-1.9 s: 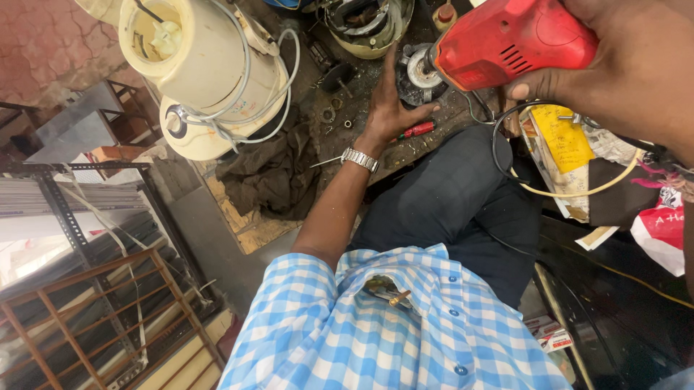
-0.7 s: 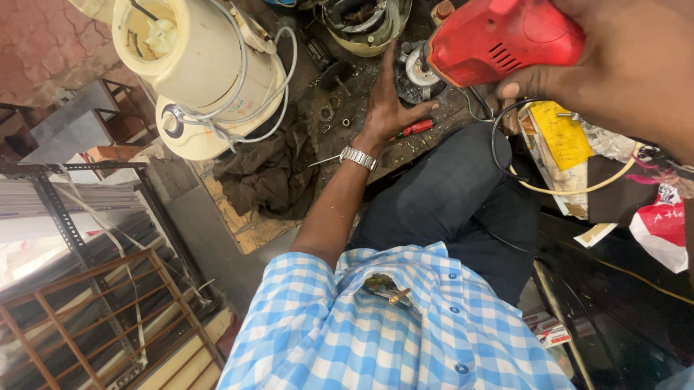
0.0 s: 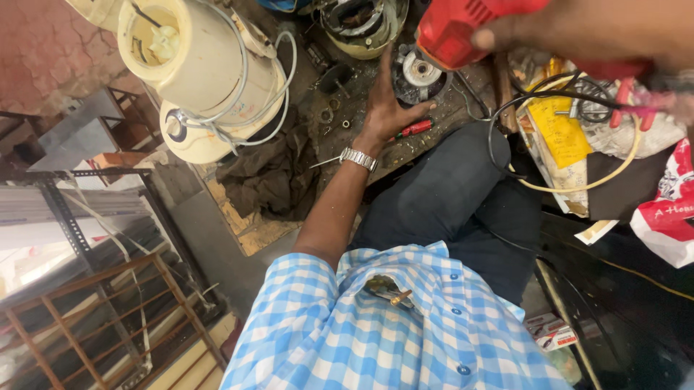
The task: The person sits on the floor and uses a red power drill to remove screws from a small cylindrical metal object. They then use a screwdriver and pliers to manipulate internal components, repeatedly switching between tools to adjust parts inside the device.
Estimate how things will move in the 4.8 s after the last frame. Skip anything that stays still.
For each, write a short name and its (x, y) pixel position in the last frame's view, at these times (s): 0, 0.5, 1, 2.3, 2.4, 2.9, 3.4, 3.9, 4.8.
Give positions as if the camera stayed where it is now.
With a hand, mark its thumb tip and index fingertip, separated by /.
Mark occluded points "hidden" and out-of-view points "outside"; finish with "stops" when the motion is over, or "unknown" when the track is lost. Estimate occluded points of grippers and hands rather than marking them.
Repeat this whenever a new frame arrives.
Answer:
red power drill: (466, 27) (441, 30) (457, 38) (691, 157) (687, 139) outside (667, 147) stops
red and green screwdriver: (408, 131) (408, 131) (408, 131) (408, 131) (408, 131) (408, 131) (416, 129) (431, 166) (431, 103)
red-handled pliers: (631, 100) (631, 100) (631, 100) (631, 100) (631, 100) (631, 100) (687, 55) (648, 58) (613, 192)
left hand: (433, 109)/(388, 43) (433, 110)/(387, 44) (434, 111)/(396, 48) (430, 107)/(387, 46) (429, 107)/(387, 47) (401, 123)/(388, 93) (410, 136)/(412, 121) (437, 163)/(445, 138) (456, 107)/(433, 85)
right hand: (493, 48)/(536, 43) (447, 53)/(494, 49) (476, 71)/outside outside/(656, 185) outside/(659, 162) (658, 196)/outside (613, 106)/(631, 84) (599, 95)/(631, 70) (556, 216)/(573, 210)

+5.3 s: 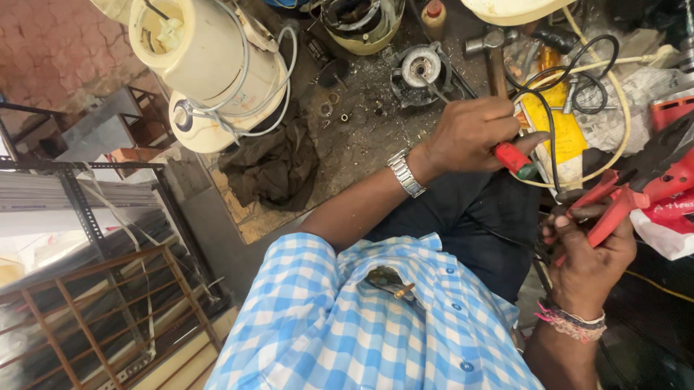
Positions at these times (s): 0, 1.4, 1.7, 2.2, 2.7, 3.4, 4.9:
round metal motor housing: (420, 74) (420, 74) (402, 83) (387, 94) (376, 101) (421, 95) (428, 85)
red and green screwdriver: (507, 155) (503, 148) (486, 147) (456, 131) (359, 104) (414, 78) (528, 132)
red-handled pliers: (620, 193) (636, 313) (553, 219) (571, 214) (583, 211) (574, 213) (633, 160)
left hand: (543, 144)/(501, 141) (532, 130)/(494, 132) (506, 116)/(474, 127) (487, 111)/(454, 123) (382, 121)/(342, 66) (410, 108)/(412, 40) (452, 114)/(449, 55)
right hand: (559, 218)/(576, 220) (529, 226)/(587, 217) (517, 216)/(554, 208) (518, 221)/(552, 212) (524, 221)/(557, 211) (517, 226)/(550, 209) (558, 160)/(629, 135)

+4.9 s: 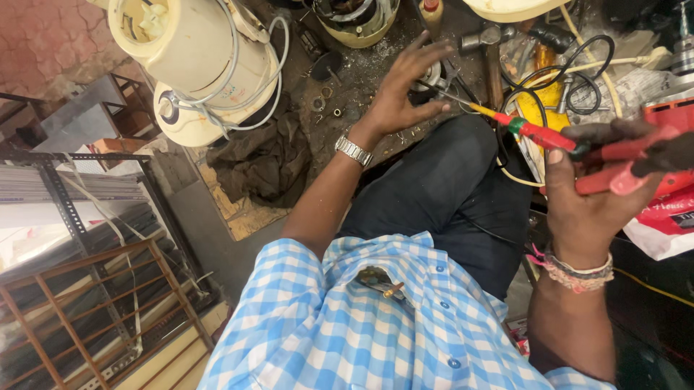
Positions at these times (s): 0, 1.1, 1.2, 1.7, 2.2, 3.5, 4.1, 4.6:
round metal motor housing: (430, 80) (402, 81) stops
red and green screwdriver: (529, 131) (506, 141) (506, 142) (500, 131) (570, 207) (527, 151) (517, 145) (517, 145)
red-handled pliers: (634, 163) (589, 235) (663, 322) (559, 214) (627, 262) (594, 191) (592, 187) (622, 335)
left hand: (451, 111)/(450, 50) (471, 95)/(455, 107) (470, 96)/(449, 109) (464, 86)/(443, 99) (455, 94)/(426, 66) (509, 162)/(512, 128) (519, 116)/(494, 117) (518, 110)/(486, 114)
right hand: (558, 160)/(630, 137) (560, 218)/(603, 213) (593, 235)/(613, 231) (507, 206)/(538, 193) (568, 214)/(646, 217) (521, 157)/(582, 156) (513, 158)/(571, 154) (520, 216)/(557, 214)

